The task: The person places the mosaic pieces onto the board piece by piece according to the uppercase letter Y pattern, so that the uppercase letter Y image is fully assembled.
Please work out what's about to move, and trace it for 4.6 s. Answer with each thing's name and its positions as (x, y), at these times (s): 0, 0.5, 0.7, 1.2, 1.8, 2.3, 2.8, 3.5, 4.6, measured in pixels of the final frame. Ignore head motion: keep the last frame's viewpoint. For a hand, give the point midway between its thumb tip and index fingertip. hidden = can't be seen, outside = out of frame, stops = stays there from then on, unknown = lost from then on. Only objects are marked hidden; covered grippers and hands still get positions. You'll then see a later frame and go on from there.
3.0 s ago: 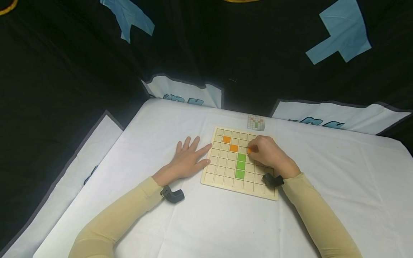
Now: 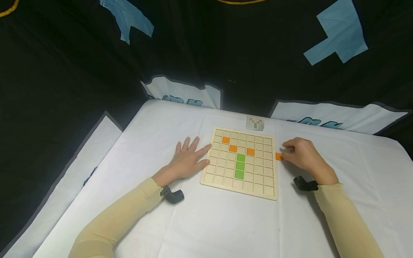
orange square mosaic tile: (279, 156) (279, 156) (279, 156) (278, 156) (278, 156) (278, 156) (276, 151) (263, 144) (259, 145)
right hand: (277, 150) (276, 154) (274, 156) (271, 156) (271, 156) (271, 156) (269, 151) (256, 145) (252, 145)

